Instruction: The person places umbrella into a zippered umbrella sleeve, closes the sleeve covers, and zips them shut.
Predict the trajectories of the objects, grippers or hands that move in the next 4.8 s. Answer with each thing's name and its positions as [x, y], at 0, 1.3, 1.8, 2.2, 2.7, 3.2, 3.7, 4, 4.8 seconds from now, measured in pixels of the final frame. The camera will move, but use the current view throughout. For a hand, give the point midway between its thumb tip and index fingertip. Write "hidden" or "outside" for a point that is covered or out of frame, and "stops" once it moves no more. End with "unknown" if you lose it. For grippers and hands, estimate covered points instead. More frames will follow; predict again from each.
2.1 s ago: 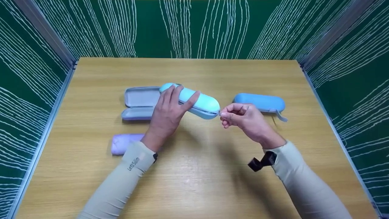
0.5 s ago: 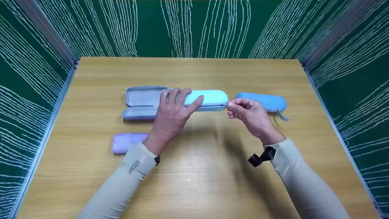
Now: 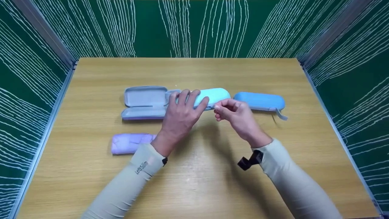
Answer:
turquoise zippered umbrella case: [199, 100] [207, 103] [207, 103] [203, 100] [200, 98] [203, 96] [198, 96] [201, 102] [204, 110]
left hand: [209, 100] [214, 110] [218, 112] [216, 108] [214, 104] [218, 101] [214, 100] [214, 104] [211, 110]
right hand: [223, 107] [233, 101] [232, 102] [228, 105] [228, 107] [232, 106] [226, 106] [225, 109] [230, 111]

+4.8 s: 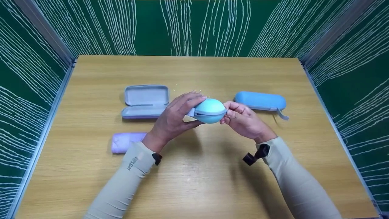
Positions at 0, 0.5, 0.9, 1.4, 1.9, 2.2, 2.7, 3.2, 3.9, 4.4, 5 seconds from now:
turquoise zippered umbrella case: [205, 109] [203, 108] [192, 104] [187, 104] [186, 105] [187, 105] [187, 104] [189, 105] [189, 105] [193, 108] [196, 103]
left hand: [212, 110] [210, 107] [211, 106] [210, 103] [210, 100] [211, 102] [213, 100] [211, 106] [212, 105] [210, 109] [206, 103]
right hand: [232, 111] [234, 108] [233, 108] [230, 109] [225, 109] [225, 109] [226, 109] [231, 109] [229, 110] [225, 108] [218, 109]

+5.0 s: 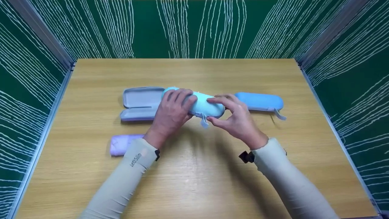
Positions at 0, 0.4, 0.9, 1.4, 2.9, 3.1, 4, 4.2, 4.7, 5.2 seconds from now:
turquoise zippered umbrella case: [193, 103] [208, 103] [201, 100] stops
folded lavender umbrella: [132, 145] [132, 145] [132, 145] [132, 145] [133, 145] [134, 146] [146, 104] [145, 106] [144, 116] [145, 117]
left hand: [203, 104] [193, 95] [181, 97] [171, 97] [134, 102] [135, 102] [131, 91] [131, 92] [131, 93] [135, 94]
right hand: [215, 109] [221, 107] [220, 107] [220, 107] [141, 146] [142, 146] [156, 106] [154, 106] [154, 114] [153, 117]

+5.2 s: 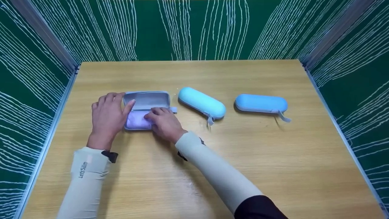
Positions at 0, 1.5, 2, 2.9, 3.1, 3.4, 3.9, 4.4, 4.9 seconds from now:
purple zippered umbrella case: [147, 111] [153, 118] [153, 121] [155, 122] [156, 123] [156, 123] [159, 121] [168, 117] [181, 117]
left hand: [137, 96] [149, 109] [154, 124] [157, 123] [156, 126] [156, 124] [161, 122] [161, 122] [181, 117]
right hand: [156, 119] [174, 109] [175, 122] [178, 124] [177, 127] [176, 127] [171, 119] [183, 113] [195, 110]

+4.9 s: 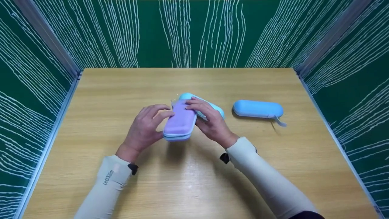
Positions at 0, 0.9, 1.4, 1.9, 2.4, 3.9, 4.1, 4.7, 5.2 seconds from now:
purple zippered umbrella case: [181, 120] [177, 113] [172, 110] [174, 108] [174, 108] [184, 110] [186, 111] [192, 107] [191, 106]
left hand: [181, 120] [180, 116] [181, 112] [188, 110] [188, 109] [188, 111] [188, 111] [197, 114] [202, 116]
right hand: [195, 113] [213, 105] [215, 109] [203, 121] [204, 114] [219, 115] [218, 119] [216, 119] [212, 120]

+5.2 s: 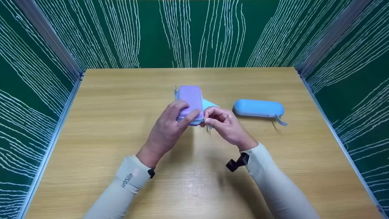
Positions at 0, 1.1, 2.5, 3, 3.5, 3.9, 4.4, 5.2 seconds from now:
left hand: [202, 115] [200, 120] [202, 106] [207, 106] [201, 106] [201, 108] [199, 110] [199, 111]
right hand: [212, 119] [219, 110] [223, 110] [219, 111] [226, 110] [228, 110] [228, 114] [228, 115]

